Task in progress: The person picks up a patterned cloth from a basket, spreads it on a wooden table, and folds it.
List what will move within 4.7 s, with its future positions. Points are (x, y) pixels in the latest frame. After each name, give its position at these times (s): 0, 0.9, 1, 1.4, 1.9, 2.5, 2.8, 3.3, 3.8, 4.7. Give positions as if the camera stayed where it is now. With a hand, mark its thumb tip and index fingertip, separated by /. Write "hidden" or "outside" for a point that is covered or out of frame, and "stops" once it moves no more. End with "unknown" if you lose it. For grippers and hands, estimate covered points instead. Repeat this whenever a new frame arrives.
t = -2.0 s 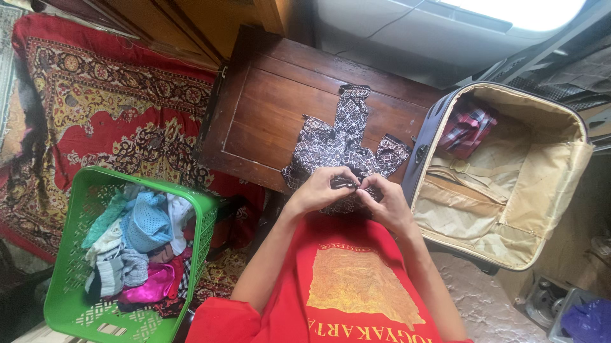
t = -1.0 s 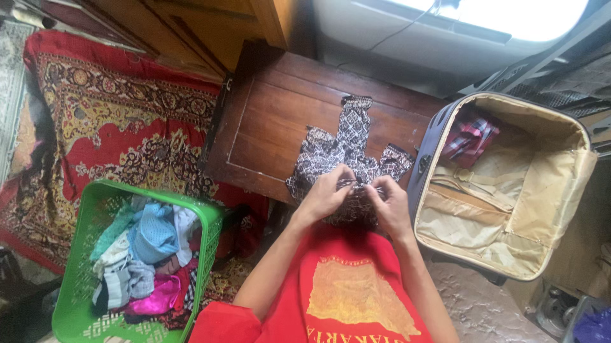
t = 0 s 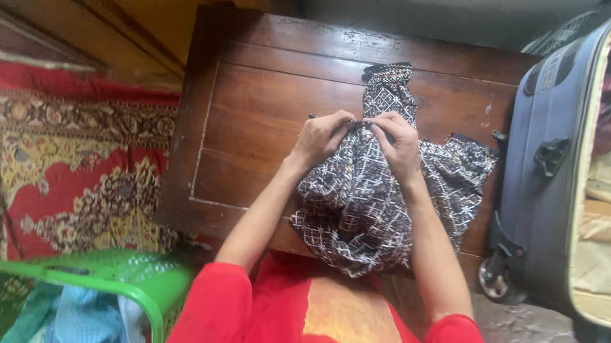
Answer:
black and white patterned garment: (374, 191) (370, 207) (370, 202) (367, 201) (369, 201) (382, 203) (384, 201) (377, 206) stops
left hand: (350, 125)/(354, 121) (359, 140)/(361, 134) (359, 142)/(360, 136) (358, 144)/(353, 136) (356, 149)/(353, 141) (328, 125)/(320, 118) (374, 168)/(383, 138) (354, 147)/(359, 142) (346, 156)/(352, 150) (364, 158)/(362, 151)
right hand: (374, 130)/(369, 124) (369, 142)/(369, 140) (369, 142)/(369, 140) (365, 145)/(365, 136) (365, 145)/(366, 139) (445, 132)/(445, 137) (472, 136)/(459, 140) (375, 161)/(377, 154) (378, 157)/(372, 148) (370, 160)/(371, 151)

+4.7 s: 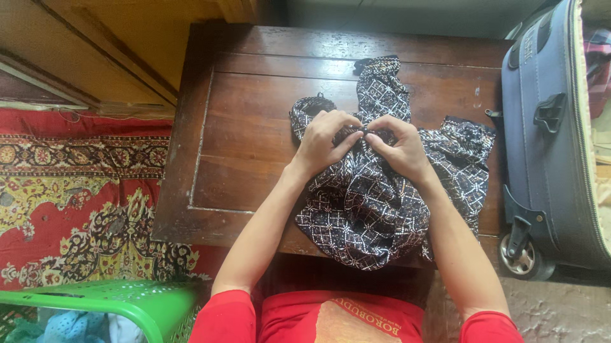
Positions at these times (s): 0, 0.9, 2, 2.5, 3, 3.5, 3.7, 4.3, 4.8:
black and white patterned garment: (378, 183) (381, 166) (359, 155) (351, 147) (340, 167) (329, 186) (335, 180) (322, 171) (325, 178)
left hand: (361, 134)/(358, 126) (285, 97)/(284, 93) (213, 109)/(212, 112) (285, 138)/(296, 122) (265, 135)/(277, 151) (332, 166)/(329, 158) (345, 156)/(335, 166) (304, 103)/(308, 103) (352, 156)/(344, 146)
right hand: (367, 138)/(367, 130) (451, 96)/(449, 96) (485, 148)/(478, 152) (449, 142)/(447, 138) (456, 181)/(454, 145) (478, 170)/(468, 160) (440, 144)/(467, 115) (354, 163)/(358, 153) (398, 134)/(400, 133)

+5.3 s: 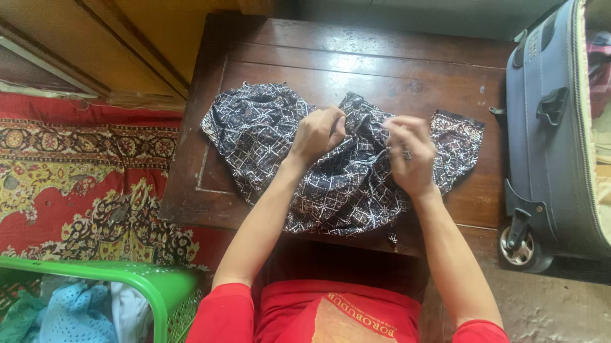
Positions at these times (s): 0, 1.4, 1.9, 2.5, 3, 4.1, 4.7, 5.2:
left hand: (339, 116)/(338, 122) (355, 124)/(351, 125) (357, 132)/(350, 130) (322, 103)/(321, 104) (335, 112)/(340, 102) (316, 114)/(321, 127) (363, 153)/(360, 139) (364, 151)/(368, 123)
right hand: (391, 132)/(384, 126) (383, 134)/(381, 137) (402, 123)/(404, 121) (366, 152)/(378, 127) (418, 123)/(415, 126) (372, 152)/(371, 143) (392, 130)/(394, 129) (387, 136)/(390, 129)

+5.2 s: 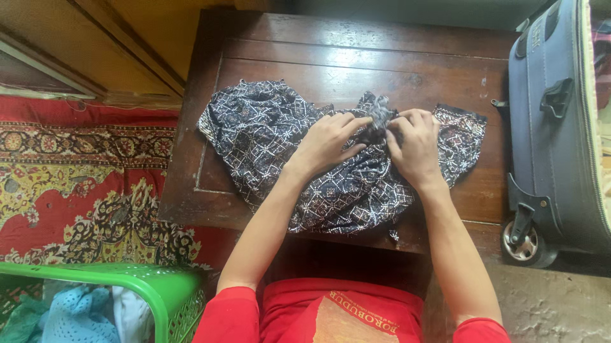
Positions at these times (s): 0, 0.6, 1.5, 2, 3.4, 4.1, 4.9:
black and white patterned garment: (334, 173) (340, 166) (338, 169) (337, 168) (330, 159) (329, 161) (313, 150)
left hand: (363, 148)/(367, 120) (338, 117)/(334, 129) (347, 124)/(348, 128) (355, 124)/(356, 119) (316, 98)/(318, 108) (334, 112)/(336, 111) (271, 107)/(271, 99)
right hand: (387, 133)/(389, 126) (420, 118)/(419, 118) (386, 137)/(384, 130) (400, 121)/(395, 109) (381, 146)/(383, 144) (412, 118)/(415, 121) (383, 131)/(395, 117)

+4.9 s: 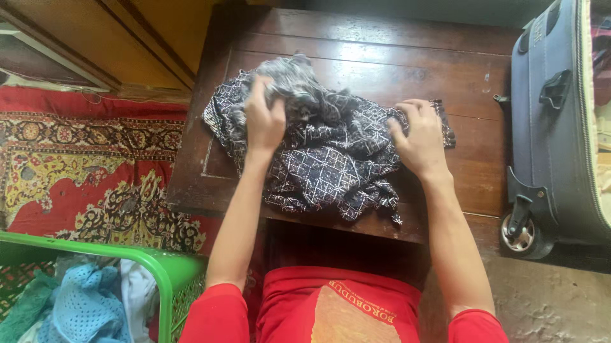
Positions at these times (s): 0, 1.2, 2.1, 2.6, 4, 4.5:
black and white patterned garment: (320, 141) (321, 139) (321, 157) (326, 150) (328, 160) (329, 155)
left hand: (279, 98)/(279, 90) (256, 115)/(251, 93) (353, 112)/(354, 113) (354, 115)/(349, 103) (362, 116)/(356, 101) (334, 96)/(334, 99)
right hand: (390, 121)/(402, 107) (440, 93)/(430, 108) (412, 103)/(410, 87) (408, 106)/(411, 116) (398, 108)/(399, 111) (377, 118)/(387, 132)

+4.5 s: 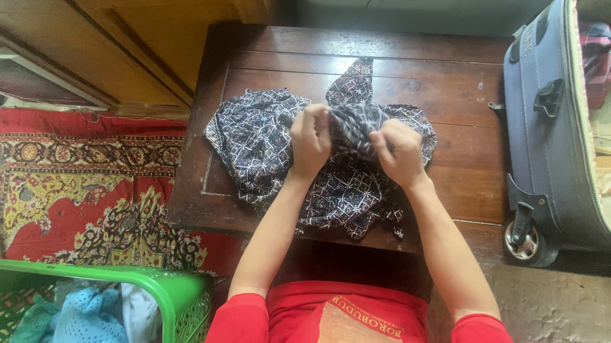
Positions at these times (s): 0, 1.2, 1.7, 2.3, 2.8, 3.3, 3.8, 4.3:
black and white patterned garment: (327, 166) (329, 171) (329, 171) (324, 163) (313, 157) (328, 168) stops
left hand: (330, 110)/(330, 113) (345, 126)/(343, 122) (346, 126)/(347, 119) (322, 103)/(319, 106) (369, 142)/(364, 132) (342, 116)/(350, 124) (348, 130)/(352, 139) (344, 128)/(354, 124)
right hand: (372, 129)/(382, 143) (369, 130)/(375, 130) (391, 122)/(389, 120) (417, 132)/(412, 136) (380, 123)/(391, 119) (378, 125)/(383, 124) (375, 135)/(378, 143) (375, 138)/(373, 130)

